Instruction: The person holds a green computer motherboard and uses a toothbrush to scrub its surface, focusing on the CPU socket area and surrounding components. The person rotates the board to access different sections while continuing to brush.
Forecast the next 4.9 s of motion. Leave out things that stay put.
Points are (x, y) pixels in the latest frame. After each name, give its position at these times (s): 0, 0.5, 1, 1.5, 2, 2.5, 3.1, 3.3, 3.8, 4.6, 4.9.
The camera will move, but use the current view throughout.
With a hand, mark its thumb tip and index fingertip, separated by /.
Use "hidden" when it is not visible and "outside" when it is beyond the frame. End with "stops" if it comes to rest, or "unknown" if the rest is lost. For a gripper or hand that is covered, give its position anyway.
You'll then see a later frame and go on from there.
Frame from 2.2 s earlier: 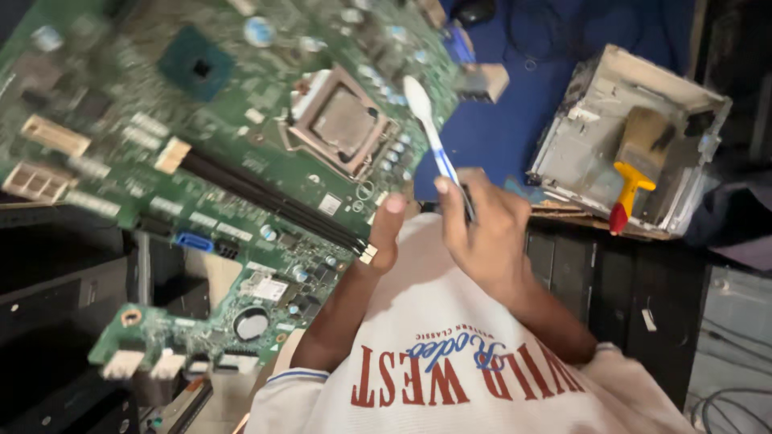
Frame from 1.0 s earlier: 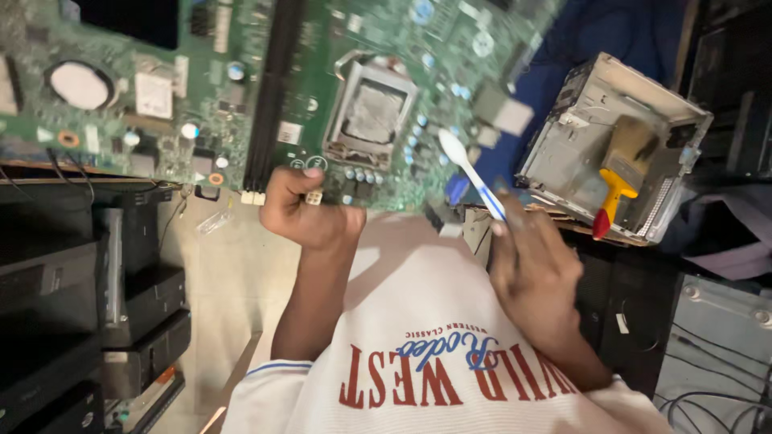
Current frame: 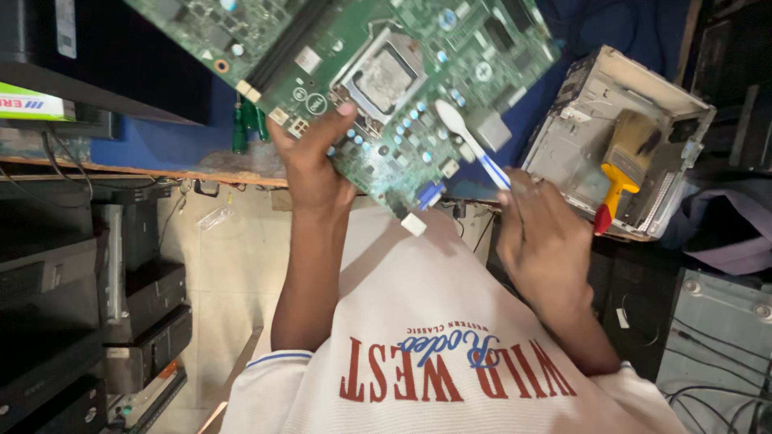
green computer motherboard: (344, 54) (352, 51) (331, 47) (337, 49) (367, 53) (386, 63) (338, 53) (342, 61) (319, 52) (340, 54) (332, 55)
white and blue toothbrush: (485, 160) (487, 170) (475, 161) (483, 158) (589, 137) (553, 133) (536, 191) (483, 181) (463, 181) (470, 164) (478, 197)
left hand: (340, 109)/(308, 68) (342, 92)/(314, 64) (322, 87)/(289, 67) (313, 88)/(274, 70) (345, 94)/(332, 77) (356, 98)/(337, 77) (319, 79)/(304, 72) (320, 81)/(300, 68) (302, 75)/(275, 57) (324, 80)/(303, 61) (315, 79)/(294, 62)
right hand: (508, 197)/(505, 175) (506, 202)/(510, 179) (506, 204)/(512, 180) (511, 204)/(517, 179) (631, 145)/(645, 133) (579, 135)/(615, 116) (568, 214)/(564, 189) (516, 208)/(517, 192) (486, 206)/(493, 190) (492, 193)/(505, 191) (495, 215)/(495, 221)

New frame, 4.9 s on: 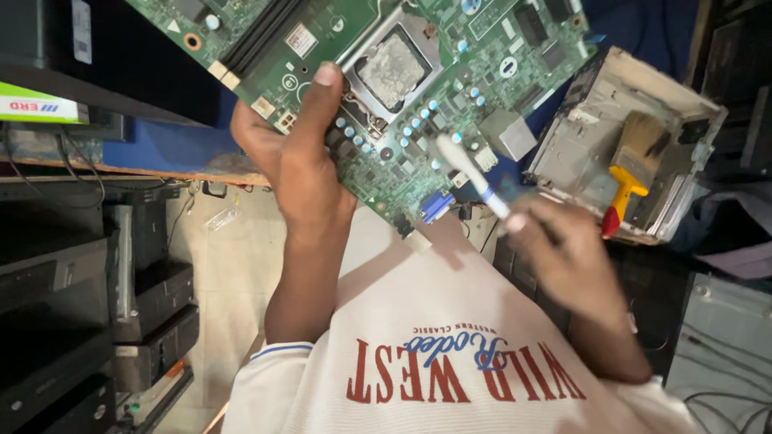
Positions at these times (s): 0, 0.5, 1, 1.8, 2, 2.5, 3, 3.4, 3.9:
green computer motherboard: (347, 46) (331, 40) (330, 36) (325, 36) (315, 31) (312, 35) (321, 45) (342, 48) (322, 55)
white and blue toothbrush: (489, 195) (469, 203) (471, 210) (464, 202) (450, 177) (448, 187) (483, 205) (494, 188) (506, 186)
left hand: (330, 70)/(308, 53) (322, 72)/(298, 58) (322, 69)/(284, 50) (309, 66)/(277, 51) (309, 67)/(275, 50) (297, 66)/(267, 57) (309, 84)/(265, 67) (331, 90)/(306, 73) (329, 97)/(308, 85)
right hand: (505, 214)/(505, 220) (481, 223)/(486, 220) (488, 227)/(490, 221) (478, 222)/(482, 218) (471, 216)/(478, 216) (467, 216)/(474, 214) (504, 221)/(505, 216) (526, 207)/(524, 211) (522, 207)/(522, 214)

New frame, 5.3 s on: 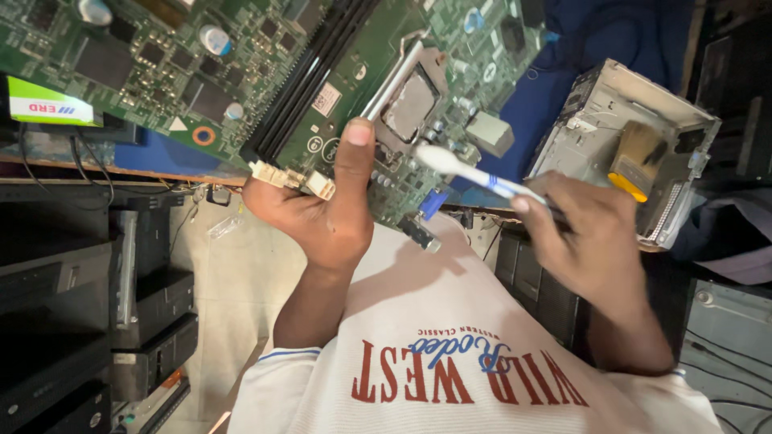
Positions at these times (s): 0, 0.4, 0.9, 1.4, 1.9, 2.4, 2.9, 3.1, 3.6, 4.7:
green computer motherboard: (326, 72) (332, 82) (342, 78) (321, 72) (364, 69) (342, 68) (371, 57) (380, 55) (369, 31) (466, 110)
white and blue toothbrush: (495, 183) (494, 184) (500, 191) (479, 207) (460, 199) (465, 209) (460, 211) (481, 209) (482, 197) (501, 156)
left hand: (358, 123)/(347, 124) (368, 132)/(356, 117) (378, 134)/(365, 121) (349, 129)/(329, 111) (360, 114)/(337, 100) (350, 110)/(333, 96) (383, 98)/(374, 89) (405, 88)/(398, 95) (403, 61)/(390, 60) (444, 168)/(440, 152)
right hand: (532, 195)/(534, 197) (525, 203)/(532, 203) (515, 229)/(520, 223) (506, 226)/(510, 221) (489, 218)/(499, 220) (495, 227)/(514, 220) (500, 224)/(512, 213) (520, 227)/(544, 211) (500, 228)/(552, 231) (533, 174)/(544, 172)

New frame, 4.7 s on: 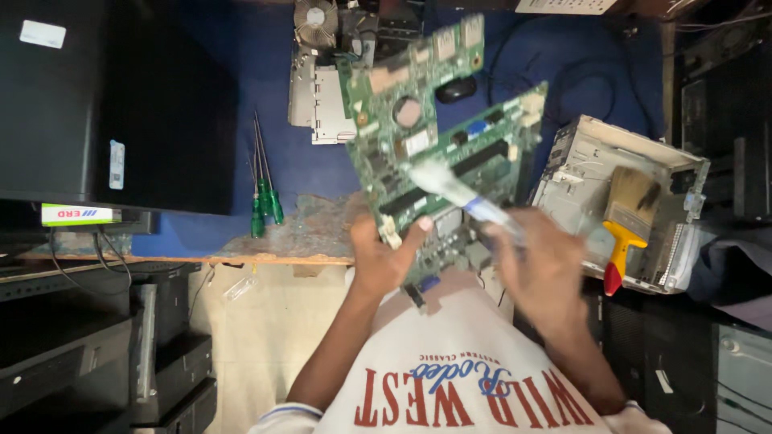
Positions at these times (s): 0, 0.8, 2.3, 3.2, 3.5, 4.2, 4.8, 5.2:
green computer motherboard: (440, 169) (471, 167) (495, 193) (489, 187) (496, 191) (508, 202) (492, 212) (485, 199)
white and blue toothbrush: (475, 205) (467, 206) (629, 174) (567, 184) (553, 194) (558, 197) (555, 179) (566, 193)
left hand: (427, 219)/(422, 205) (445, 233)/(444, 223) (463, 271)/(447, 208) (448, 238)/(444, 210) (452, 247)/(449, 227) (456, 257)/(457, 230) (446, 263)/(445, 236) (447, 258)/(434, 235)
right hand: (505, 218)/(515, 216) (480, 210)/(489, 211) (655, 177)/(660, 176) (574, 176)/(590, 176) (569, 184)/(580, 179) (578, 180)/(582, 174) (594, 163)/(598, 159) (567, 191)/(593, 182)

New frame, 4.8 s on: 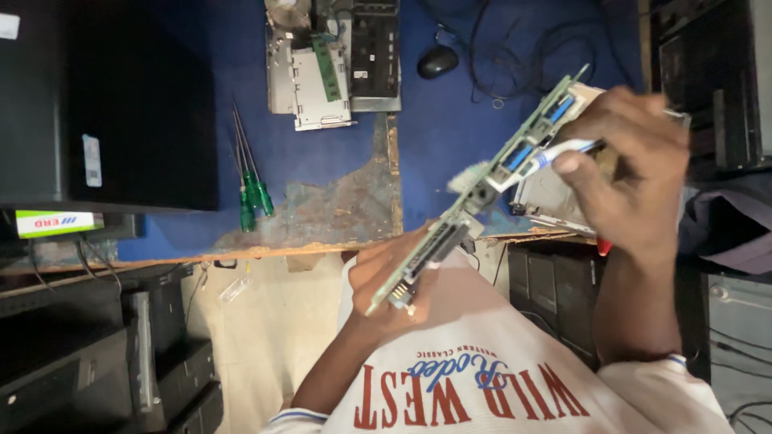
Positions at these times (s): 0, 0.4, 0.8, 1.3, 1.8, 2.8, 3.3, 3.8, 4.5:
green computer motherboard: (476, 199) (469, 185) (462, 172) (438, 151) (398, 170) (347, 177) (339, 170) (345, 174) (355, 165)
white and blue toothbrush: (540, 160) (552, 175) (508, 217) (470, 233) (443, 211) (415, 179) (415, 151) (411, 174) (415, 190)
left hand: (432, 255)/(429, 227) (433, 249)/(418, 226) (437, 249)/(426, 229) (429, 224)/(421, 218) (409, 222)/(398, 211) (357, 219)/(345, 211) (352, 219)/(339, 209) (362, 220)/(351, 210) (376, 226)/(367, 218)
right hand: (580, 143)/(584, 136) (553, 174)/(579, 162) (520, 218)/(527, 218) (486, 236)/(494, 230) (459, 228)/(466, 228) (428, 204)/(438, 205) (423, 183)/(438, 193) (421, 197)/(424, 198) (429, 210)/(441, 215)

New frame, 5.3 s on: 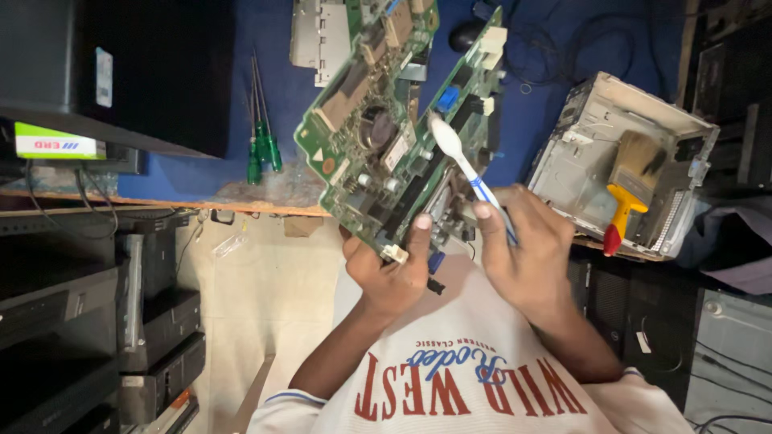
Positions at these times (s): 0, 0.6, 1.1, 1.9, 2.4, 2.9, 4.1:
green computer motherboard: (413, 145) (407, 155) (407, 154) (414, 156) (414, 161) (409, 164) (450, 201)
white and blue toothbrush: (476, 183) (505, 165) (500, 166) (495, 195) (519, 165) (522, 154) (564, 212)
left hand: (424, 216)/(413, 204) (419, 231)/(408, 218) (417, 230)/(406, 216) (423, 229)/(414, 219) (420, 231)/(410, 219) (419, 234)/(408, 221) (408, 229)/(393, 197)
right hand: (485, 201)/(483, 206) (505, 187)/(503, 193) (506, 188)/(508, 188) (509, 210)/(509, 210) (524, 188)/(505, 194) (525, 175)/(519, 182) (567, 201)/(537, 241)

